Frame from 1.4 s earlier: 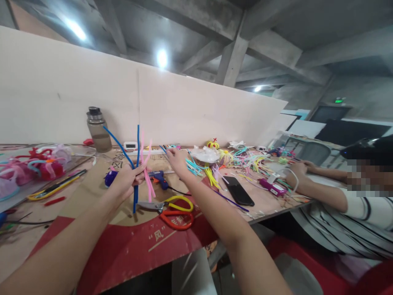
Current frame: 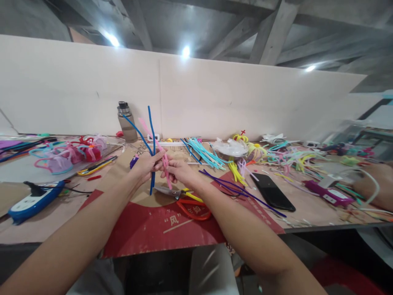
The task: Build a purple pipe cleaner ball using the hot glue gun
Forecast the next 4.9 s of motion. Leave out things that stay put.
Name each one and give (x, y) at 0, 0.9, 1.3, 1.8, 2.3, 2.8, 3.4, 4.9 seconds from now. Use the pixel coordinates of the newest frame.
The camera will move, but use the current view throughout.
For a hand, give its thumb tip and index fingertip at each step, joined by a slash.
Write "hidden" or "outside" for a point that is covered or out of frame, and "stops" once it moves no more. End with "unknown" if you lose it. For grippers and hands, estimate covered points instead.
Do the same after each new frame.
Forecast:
bunch of pink pipe cleaners: (163, 157) (147, 156) (156, 136) (173, 149) (168, 156) (161, 145) (151, 145) (151, 148)
bunch of dark blue pipe cleaners: (153, 154) (129, 142) (108, 138) (138, 151) (129, 142) (153, 156) (146, 153) (137, 153)
left hand: (167, 151)/(169, 153) (140, 136)/(142, 138) (118, 126)/(124, 132) (142, 165)/(139, 157) (133, 142)/(131, 145) (169, 155)/(169, 158) (157, 148)/(161, 150) (158, 148)/(162, 149)
right hand: (164, 169)/(161, 172) (159, 174)/(158, 180) (171, 154)/(170, 159) (171, 155)/(169, 160) (166, 163)/(165, 167) (163, 164)/(164, 175) (162, 172)/(161, 175) (159, 171)/(160, 178)

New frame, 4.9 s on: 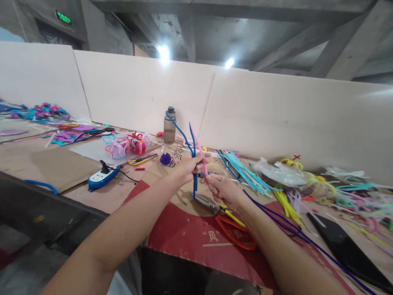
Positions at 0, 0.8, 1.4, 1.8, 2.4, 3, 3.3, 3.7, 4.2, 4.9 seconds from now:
bunch of pink pipe cleaners: (200, 152) (186, 160) (234, 159) (222, 156) (201, 159) (210, 162) (210, 162) (210, 164) (208, 164) (216, 167)
bunch of dark blue pipe cleaners: (194, 154) (162, 140) (185, 156) (177, 165) (166, 173) stops
left hand: (206, 153)/(210, 155) (169, 138)/(172, 135) (184, 157)/(182, 154) (182, 166)/(177, 162) (212, 166)/(209, 167) (215, 163)/(212, 169) (215, 164)/(209, 172) (219, 165)/(208, 173) (212, 164)/(205, 170) (219, 169)/(215, 172)
right hand: (205, 176)/(202, 183) (203, 183)/(205, 192) (231, 158)/(228, 164) (219, 164)/(217, 170) (215, 167)/(214, 175) (222, 162)/(216, 164) (221, 162)/(217, 164) (224, 161)/(218, 162) (231, 158)/(227, 161) (236, 155)/(233, 161)

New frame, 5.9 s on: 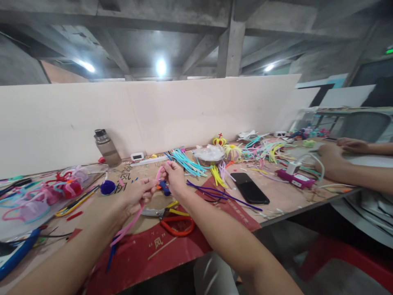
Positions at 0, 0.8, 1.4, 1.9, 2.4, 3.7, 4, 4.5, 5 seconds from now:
bunch of pink pipe cleaners: (140, 206) (145, 215) (111, 189) (81, 183) (95, 189) (141, 213) (135, 211) (138, 212) (137, 214)
bunch of dark blue pipe cleaners: (114, 246) (114, 246) (114, 246) (126, 224) (106, 202) stops
left hand: (159, 180)/(153, 186) (160, 182)/(160, 183) (111, 166)/(108, 163) (76, 164)/(72, 164) (97, 165)/(95, 164) (156, 188)/(153, 197) (153, 186)/(149, 194) (154, 190)/(151, 198) (154, 189)/(151, 198)

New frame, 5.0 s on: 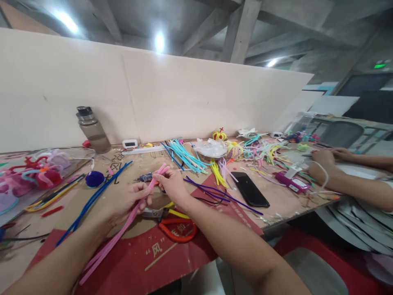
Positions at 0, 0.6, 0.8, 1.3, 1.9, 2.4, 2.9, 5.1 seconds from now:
right hand: (153, 174)/(153, 178) (154, 171)/(157, 178) (156, 168)/(160, 178) (157, 168)/(161, 175) stops

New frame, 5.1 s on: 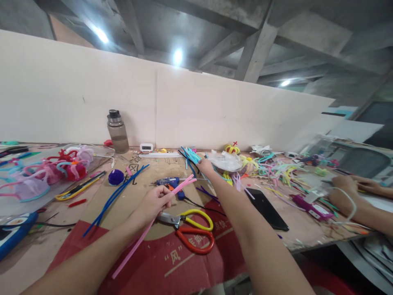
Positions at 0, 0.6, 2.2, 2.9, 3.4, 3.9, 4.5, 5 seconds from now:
bunch of pink pipe cleaners: (150, 221) (143, 207) (147, 208) (146, 205) (147, 206) (147, 208) (145, 211) (150, 212)
light blue pipe cleaner: hidden hidden hidden hidden hidden (201, 157) (201, 152) (182, 169)
small blue hot glue gun: (171, 183) (172, 182) (175, 174) stops
left hand: (178, 194)/(170, 200) (157, 174)/(152, 181) (159, 176)/(155, 182) (160, 179)/(156, 185) (161, 178)/(156, 186) (162, 178)/(157, 186) (162, 179)/(156, 185) (167, 200)/(161, 200)

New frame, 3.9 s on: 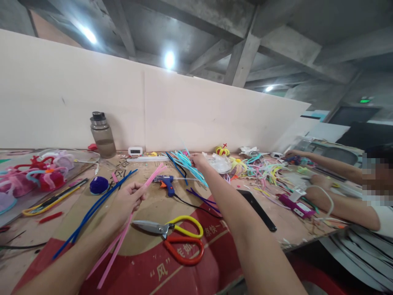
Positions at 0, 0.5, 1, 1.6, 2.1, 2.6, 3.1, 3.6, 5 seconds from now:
bunch of pink pipe cleaners: (128, 221) (126, 223) (133, 221) (129, 227) (134, 231) stops
light blue pipe cleaner: (192, 161) (191, 156) (170, 175) (156, 168) (144, 172) (142, 172) (136, 179) (130, 185) (133, 193)
left hand: (148, 186)/(143, 194) (149, 186)/(143, 193) (154, 208)/(147, 209) (160, 218)/(157, 225) (157, 190)/(152, 196) (157, 192)/(152, 200) (136, 173)/(136, 174) (117, 167)/(119, 166) (120, 170)/(123, 169)
right hand: (187, 154)/(187, 155) (189, 171)/(193, 169) (166, 183)/(170, 180) (161, 194)/(163, 191) (158, 201)/(160, 201) (154, 205)/(159, 206) (157, 209)/(160, 210) (151, 215)/(156, 215) (150, 223)/(158, 226)

